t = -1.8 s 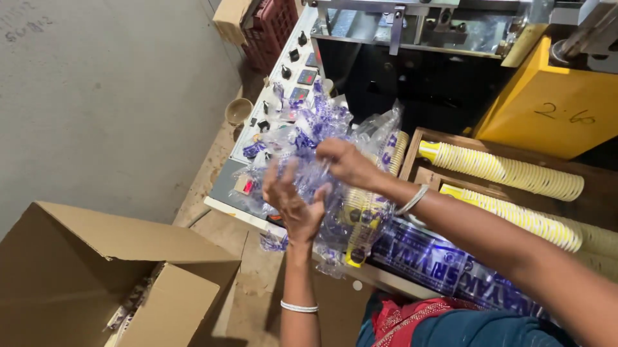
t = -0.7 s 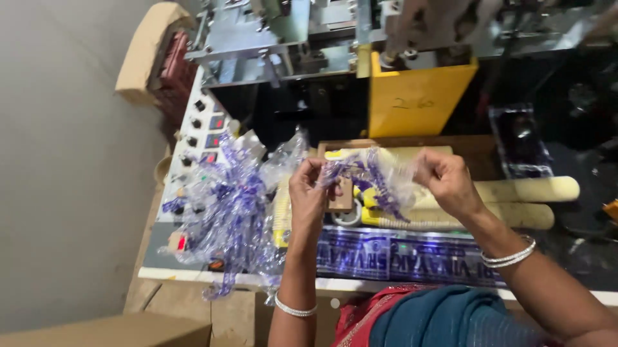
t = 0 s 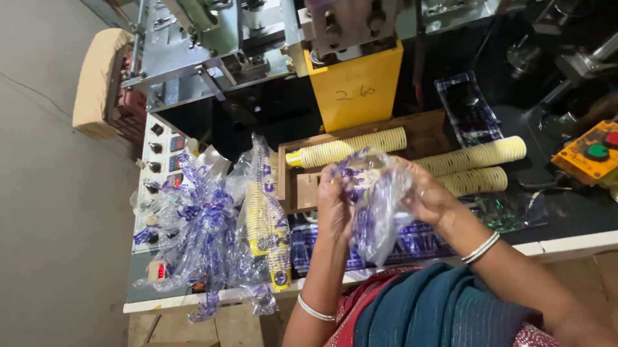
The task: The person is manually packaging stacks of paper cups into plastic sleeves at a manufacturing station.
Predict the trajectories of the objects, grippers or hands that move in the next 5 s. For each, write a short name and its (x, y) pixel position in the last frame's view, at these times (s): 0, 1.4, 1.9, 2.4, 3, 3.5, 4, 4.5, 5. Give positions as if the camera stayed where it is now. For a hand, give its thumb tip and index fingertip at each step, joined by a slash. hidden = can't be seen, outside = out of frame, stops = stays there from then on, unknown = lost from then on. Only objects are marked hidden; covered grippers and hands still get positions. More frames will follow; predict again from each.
clear plastic sleeve with purple print: (375, 200) (392, 182) (347, 165) (342, 203) (356, 209) (412, 228) (411, 240) (408, 233) (418, 203)
left hand: (342, 173)/(341, 169) (291, 183)/(290, 178) (309, 202)/(306, 190) (322, 214)/(321, 204) (244, 199)/(257, 203) (389, 222)/(388, 206) (378, 242)/(382, 245) (394, 246)/(386, 245) (398, 243)/(384, 218)
right hand: (396, 171)/(391, 176) (535, 149)/(541, 157) (443, 186)/(448, 152) (370, 198)/(372, 176) (437, 183)/(445, 200) (429, 215)/(426, 229) (426, 218)/(428, 235) (421, 217)/(433, 233) (460, 182)/(458, 198)

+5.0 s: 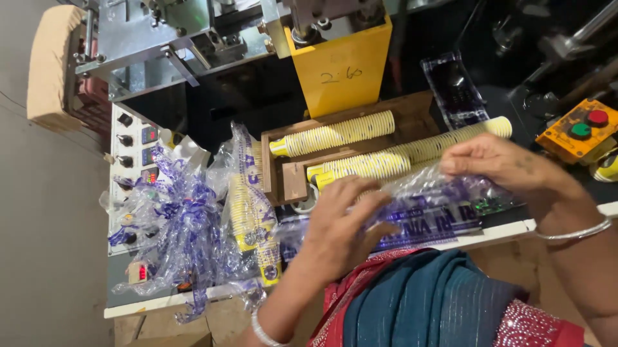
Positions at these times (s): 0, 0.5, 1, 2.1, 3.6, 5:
clear plastic sleeve with purple print: (410, 188) (397, 176) (379, 177) (322, 172) (340, 149) (355, 101)
stack of yellow paper cups: (333, 135) (333, 135) (333, 135) (372, 198) (366, 203) (352, 97)
left hand: (393, 232)/(377, 207) (310, 196)/(306, 193) (307, 184)/(302, 183) (322, 142)/(314, 141) (400, 229)/(399, 223) (480, 212)/(460, 206)
right hand: (451, 165)/(448, 181) (458, 141)/(455, 154) (451, 157)/(433, 148) (358, 152)/(338, 128) (355, 170)/(342, 178) (393, 167)/(406, 135)

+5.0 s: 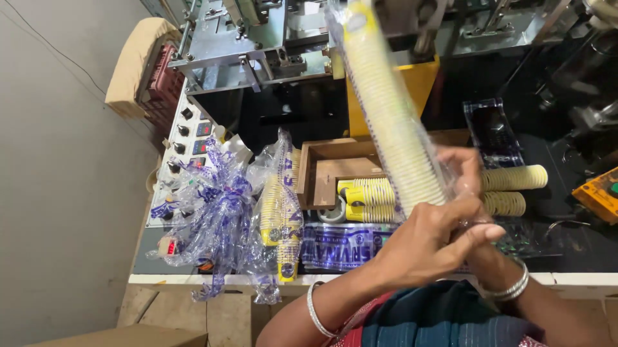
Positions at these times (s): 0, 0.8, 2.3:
clear plastic sleeve with purple print: (391, 120) (455, 160) (452, 189)
stack of yellow paper cups: (389, 116) (452, 165) (458, 206)
left hand: (496, 236)/(477, 230) (420, 60)/(428, 50) (491, 205)/(480, 175)
right hand: (418, 185)/(433, 160) (554, 294)/(578, 122) (457, 173)/(459, 153)

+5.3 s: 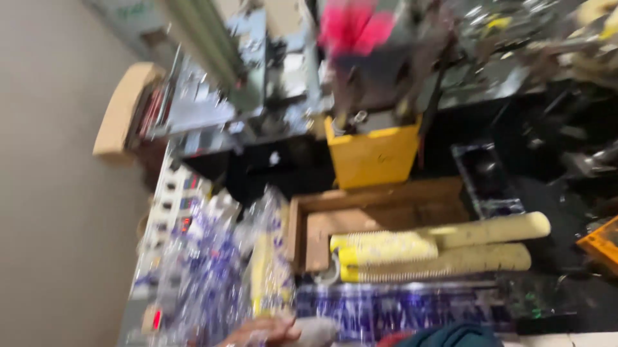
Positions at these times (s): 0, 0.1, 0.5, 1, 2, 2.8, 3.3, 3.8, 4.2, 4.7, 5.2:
clear plastic sleeve with purple print: hidden outside outside outside outside outside outside (316, 343) outside outside outside
stack of yellow paper cups: hidden hidden (356, 177) (341, 186) stops

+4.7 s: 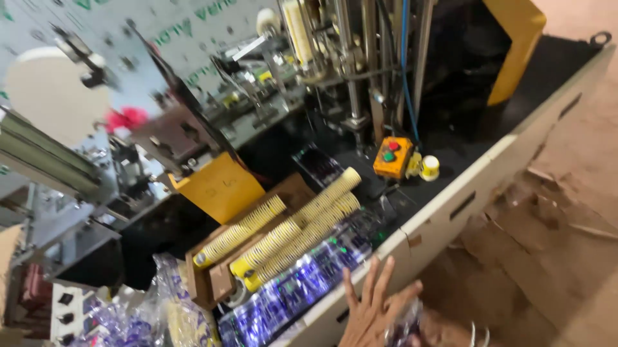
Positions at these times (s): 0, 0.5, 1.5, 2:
clear plastic sleeve with purple print: (406, 326) (366, 337) (352, 327) (352, 334)
stack of yellow paper cups: (406, 331) (392, 331) (352, 332) (353, 336)
left hand: (413, 319)/(405, 279) (354, 330)/(355, 327) (299, 285)/(282, 265) (373, 337)/(364, 287)

